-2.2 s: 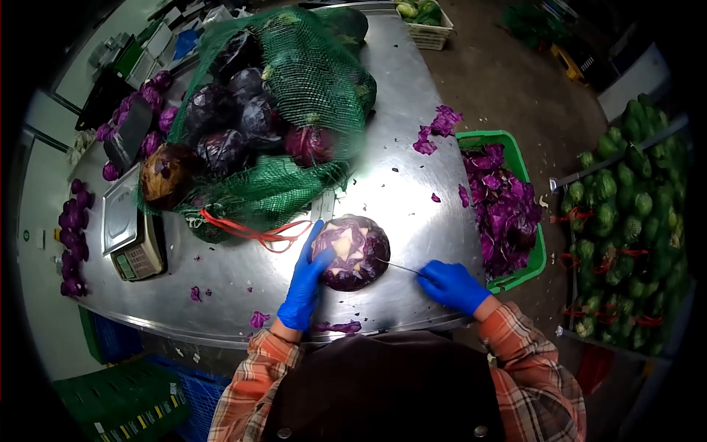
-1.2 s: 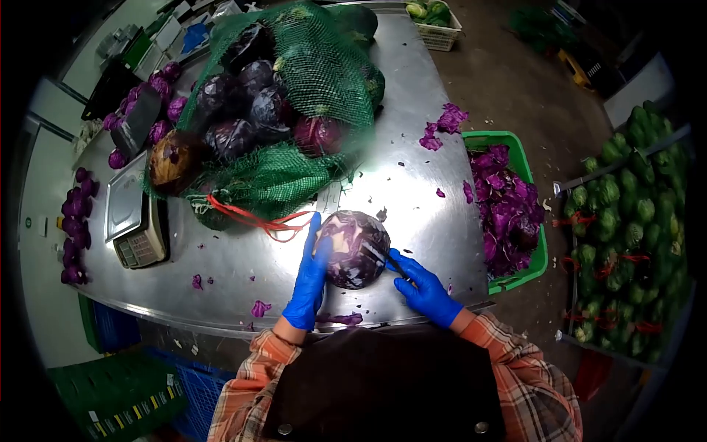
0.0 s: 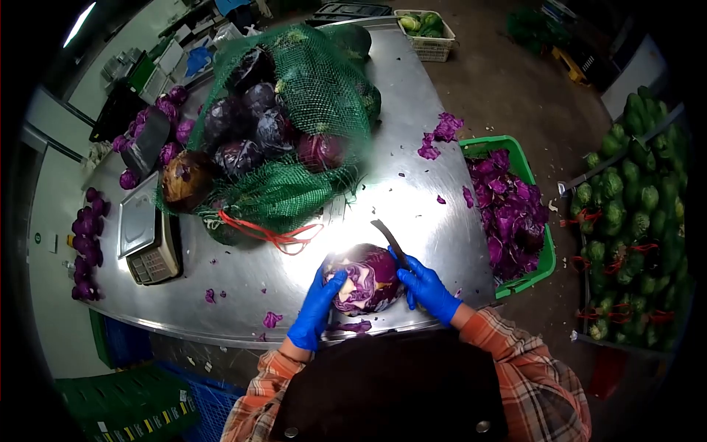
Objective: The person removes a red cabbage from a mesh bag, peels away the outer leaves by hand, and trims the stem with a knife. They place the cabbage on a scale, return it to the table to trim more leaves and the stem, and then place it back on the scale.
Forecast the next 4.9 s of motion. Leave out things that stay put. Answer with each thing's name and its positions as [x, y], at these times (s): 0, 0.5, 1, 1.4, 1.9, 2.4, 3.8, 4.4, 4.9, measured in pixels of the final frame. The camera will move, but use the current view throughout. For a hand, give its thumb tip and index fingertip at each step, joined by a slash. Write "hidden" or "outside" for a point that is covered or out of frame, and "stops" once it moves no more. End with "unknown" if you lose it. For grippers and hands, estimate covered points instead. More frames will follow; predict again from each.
red cabbage head: [363, 278] [346, 254] [345, 253] [366, 257] [374, 260] [361, 262] [362, 264] [361, 268] [345, 284]
curved knife with wooden handle: [397, 250] [401, 274] [421, 261] [414, 238] [403, 207] hidden hidden [374, 231] [391, 231]
left hand: [343, 274]/[332, 254] [334, 237]/[332, 210] [329, 231]/[330, 208] [373, 252]/[344, 220] [377, 266]/[343, 217] [367, 272]/[330, 229] [362, 267]/[314, 250] [366, 261]/[325, 230] [342, 285]/[304, 254]
right hand: [399, 273]/[394, 253] [413, 280]/[406, 273] [430, 271]/[425, 266] [391, 258]/[391, 228] [399, 226]/[397, 217] [394, 254]/[394, 226] [377, 251]/[376, 242] [381, 249]/[382, 235] [375, 238]/[380, 233]

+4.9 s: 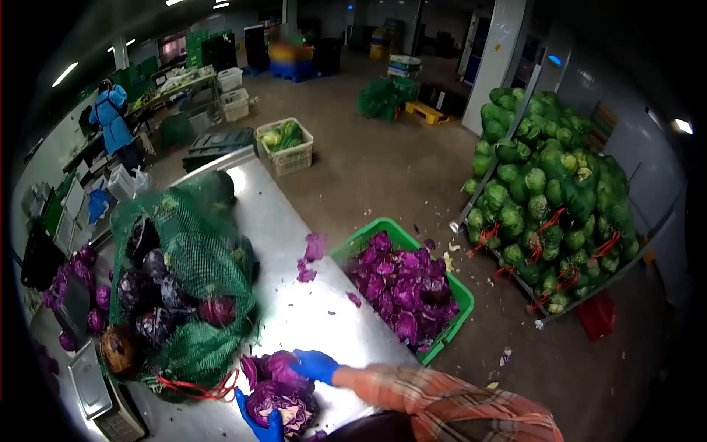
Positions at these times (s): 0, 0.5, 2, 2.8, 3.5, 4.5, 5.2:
red cabbage head: [281, 409] [295, 388] [293, 384] [272, 406] [295, 370] [305, 390] [292, 370]
curved knife with wooden handle: [297, 356] [310, 350] hidden hidden hidden [334, 328] hidden
left hand: [278, 411]/[238, 396] [305, 401]/[254, 376] [304, 388]/[268, 369] [289, 396]/[256, 381] [308, 376]/[262, 355] [321, 413]/[282, 372] [304, 389]/[273, 347]
right hand: [289, 365]/[293, 358] [311, 362]/[301, 354] [307, 363]/[305, 354] [313, 363]/[314, 357] [309, 355]/[305, 334] [334, 344]/[333, 340] [307, 357]/[298, 341]

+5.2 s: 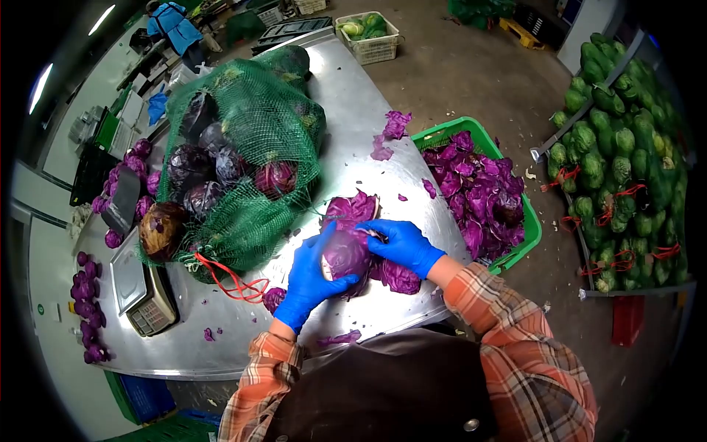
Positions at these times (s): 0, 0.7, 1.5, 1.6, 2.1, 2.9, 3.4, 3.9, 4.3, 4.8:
red cabbage head: [346, 255] [315, 269] [328, 290] [341, 283] [354, 250] [343, 277] [351, 266] [351, 275] [329, 294] [324, 285]
curved knife with wooden handle: hidden hidden [337, 239] [362, 244] [372, 235] [385, 223] [376, 214] [366, 205] hidden hidden
large purple cabbage leaf: hidden hidden hidden hidden hidden hidden hidden [361, 233] [371, 236] [395, 213]
left hand: [354, 280]/[331, 225] [319, 288]/[290, 240] [290, 286]/[314, 280] [310, 289]/[330, 290] [372, 283]/[320, 232] [352, 308]/[310, 259] [369, 284]/[318, 249] [362, 306]/[333, 254] [354, 317]/[314, 262] [345, 308]/[302, 265]
right hand: [366, 243]/[359, 222] [330, 269]/[334, 247] [347, 258]/[337, 238] [361, 258]/[353, 242] [374, 246]/[382, 228] [378, 237]/[384, 233] [359, 257]/[355, 233] [366, 220]/[369, 217] [382, 222]/[385, 222] [333, 286]/[339, 249]

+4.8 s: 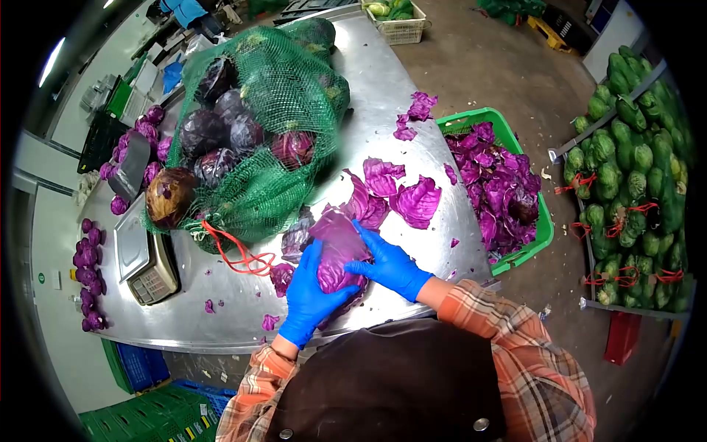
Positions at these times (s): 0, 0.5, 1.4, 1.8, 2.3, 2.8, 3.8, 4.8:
red cabbage head: [337, 263] [320, 271] [356, 263] [359, 248] stops
curved knife with wooden handle: hidden hidden [363, 206] [369, 221] [378, 241] [385, 238] [401, 232] hidden
left hand: [356, 289]/[315, 241] [318, 275]/[301, 245] [373, 289]/[333, 231] [376, 270]/[324, 219] [377, 261]/[331, 225] [378, 261]/[331, 223] [368, 268]/[341, 221] [373, 272]/[346, 218]
right hand: [347, 265]/[355, 227] [365, 224]/[369, 211] [359, 227]/[364, 216] [388, 251]/[391, 219] [383, 249]/[385, 225] [388, 245]/[388, 225] [412, 245]/[405, 229] [372, 263]/[360, 228]

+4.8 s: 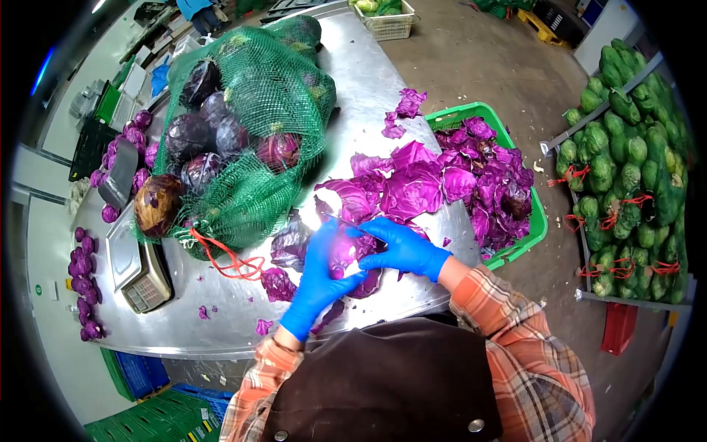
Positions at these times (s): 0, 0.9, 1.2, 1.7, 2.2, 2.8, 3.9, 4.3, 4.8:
red cabbage head: [348, 253] [323, 266] [323, 261] [324, 287] [358, 282] [351, 289] [335, 277] [337, 279] [335, 284]
curved knife with wooden handle: hidden hidden hidden [349, 227] hidden hidden hidden [368, 259] [381, 227]
left hand: [363, 276]/[334, 222] [341, 287]/[297, 249] [346, 278]/[300, 248] [334, 287]/[307, 259] [384, 300]/[353, 254] [359, 312]/[329, 260] [308, 282]/[312, 254] [341, 283]/[307, 253] [309, 282]/[318, 259]
right hand: [362, 267]/[348, 232] [340, 278]/[341, 246] [343, 258]/[342, 244] [343, 253]/[349, 225] [351, 289]/[353, 243] [405, 241]/[420, 205] [407, 209]/[417, 188] [360, 278]/[354, 252] [379, 244]/[378, 243]

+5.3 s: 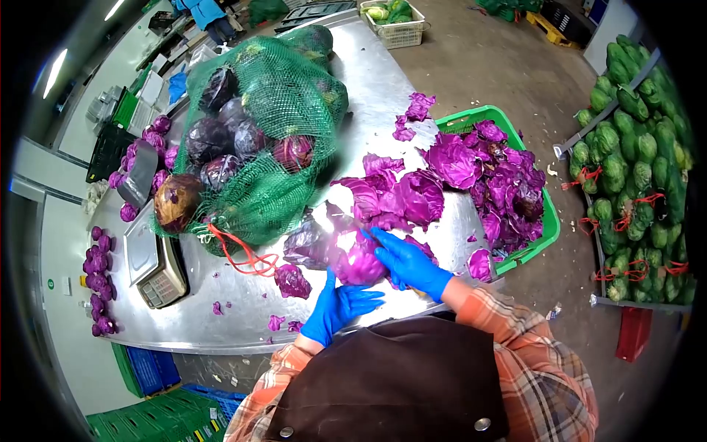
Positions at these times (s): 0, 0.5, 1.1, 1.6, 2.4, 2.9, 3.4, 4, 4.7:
red cabbage head: [357, 259] [343, 283] [340, 286] [340, 284] [360, 240] [340, 251] [348, 241] stops
curved knife with wooden handle: [385, 243] [377, 263] [377, 255] [405, 233] [393, 215] [399, 226] [381, 215] [386, 208] [375, 241]
left hand: [339, 266]/[373, 280] [344, 292]/[326, 250] [334, 299]/[330, 250] [333, 288]/[323, 253] [397, 257]/[347, 213] [302, 240]/[338, 229] [375, 252]/[318, 217] [376, 257]/[319, 226] [370, 261]/[334, 224]
right hand: [376, 253]/[369, 233] [347, 256]/[341, 249] [354, 246]/[355, 250] [390, 223]/[384, 216] [402, 237]/[399, 210] [391, 234]/[377, 226] [385, 243]/[379, 217] [382, 212]/[384, 211] [373, 250]/[369, 210]

